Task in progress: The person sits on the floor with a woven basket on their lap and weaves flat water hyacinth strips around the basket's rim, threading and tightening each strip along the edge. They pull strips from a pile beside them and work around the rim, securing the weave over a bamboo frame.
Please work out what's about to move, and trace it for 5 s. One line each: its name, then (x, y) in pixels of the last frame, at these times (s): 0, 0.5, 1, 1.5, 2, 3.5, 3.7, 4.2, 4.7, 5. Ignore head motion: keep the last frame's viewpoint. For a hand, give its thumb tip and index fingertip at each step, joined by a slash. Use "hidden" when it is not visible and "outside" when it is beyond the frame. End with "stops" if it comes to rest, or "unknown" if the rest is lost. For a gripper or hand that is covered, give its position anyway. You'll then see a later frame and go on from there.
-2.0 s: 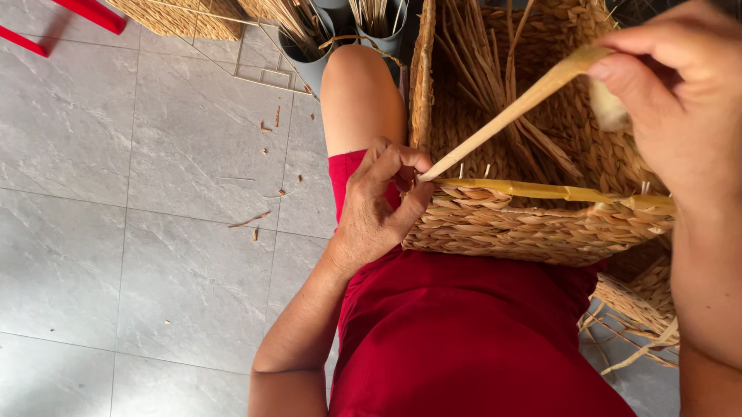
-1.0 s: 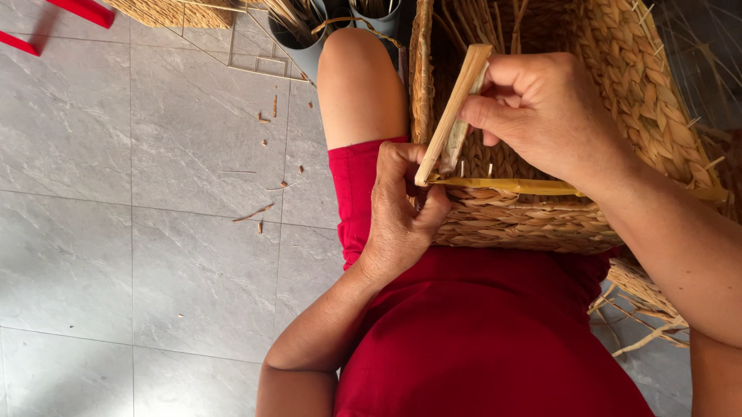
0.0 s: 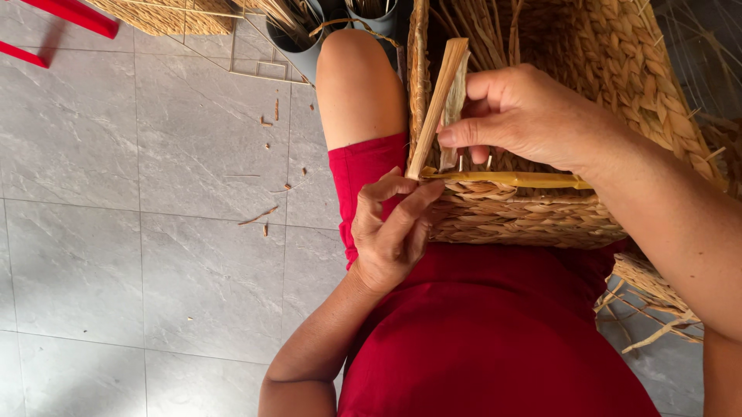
flat water hyacinth strip: (453, 65) (447, 66) (452, 69) (442, 73) (456, 82) (442, 198) (441, 278) (451, 296) (457, 309) (498, 56)
left hand: (430, 207)/(433, 187) (423, 208)/(437, 180) (436, 200)/(432, 184) (426, 213)/(437, 185) (443, 198)/(423, 185) (423, 182)/(417, 173) (423, 180)/(418, 173) (427, 189)/(420, 161) (429, 182)/(429, 160) (438, 173)/(428, 163)
right hand: (445, 138)/(437, 134) (438, 133)/(432, 127) (438, 147)/(429, 143) (442, 161)/(455, 171) (440, 171)/(434, 170) (422, 267)/(422, 262) (462, 397)/(443, 384) (433, 265)/(427, 244) (429, 292)/(424, 274) (475, 87)/(471, 83)

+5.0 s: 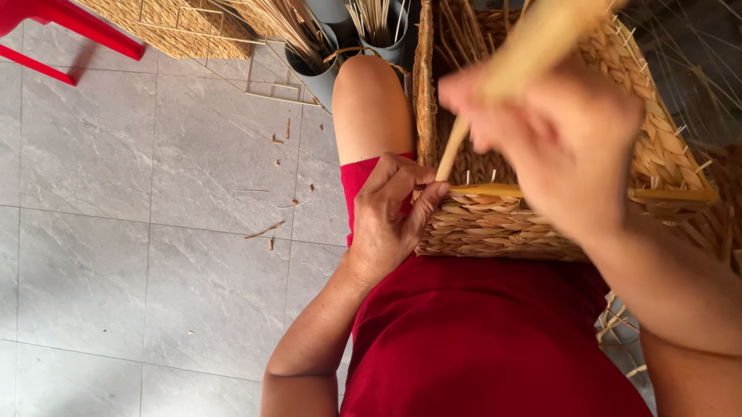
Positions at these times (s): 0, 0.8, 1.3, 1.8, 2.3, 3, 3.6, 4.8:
flat water hyacinth strip: (501, 81) (472, 102) (451, 119) (443, 126) (476, 130) (457, 272) (531, 290) (483, 86)
left hand: (444, 190)/(433, 179) (446, 203)/(442, 181) (446, 203)/(429, 178) (442, 196)/(438, 181) (445, 185)/(441, 181) (443, 181)/(435, 184) (439, 190)/(442, 172) (450, 181)/(456, 185)
right hand: (479, 108)/(476, 104) (466, 94)/(452, 100) (447, 127)/(433, 133) (443, 146)/(436, 151) (490, 191)/(532, 162) (472, 358)/(479, 350) (502, 267)/(501, 261) (501, 61)/(493, 57)

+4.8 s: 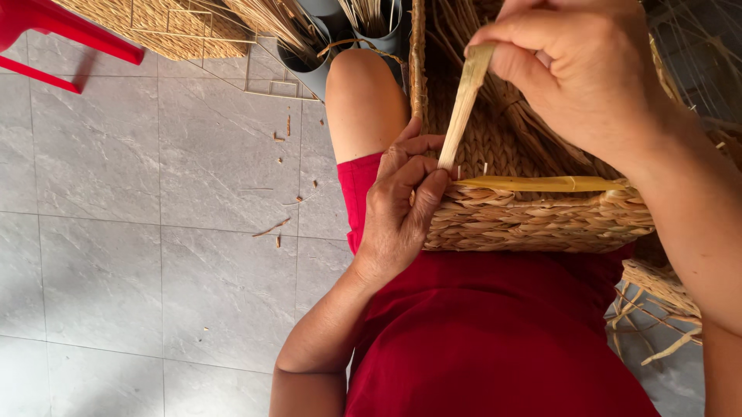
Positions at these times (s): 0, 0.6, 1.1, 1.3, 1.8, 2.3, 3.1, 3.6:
flat water hyacinth strip: (473, 75) (457, 111) (447, 127) (444, 133) (448, 132) (496, 276) (554, 273) (502, 115)
left hand: (445, 174)/(452, 177) (447, 198)/(445, 181) (444, 194)/(426, 174) (441, 209)/(431, 169) (442, 176)/(440, 177) (447, 177)/(437, 181) (448, 194)/(465, 180) (463, 191)/(461, 180)
right hand: (491, 49)/(482, 45) (460, 94)/(452, 90) (442, 119)/(436, 120) (441, 132)/(433, 134) (450, 201)/(464, 187) (534, 359)/(530, 336) (525, 270)/(526, 257) (487, 164)/(504, 117)

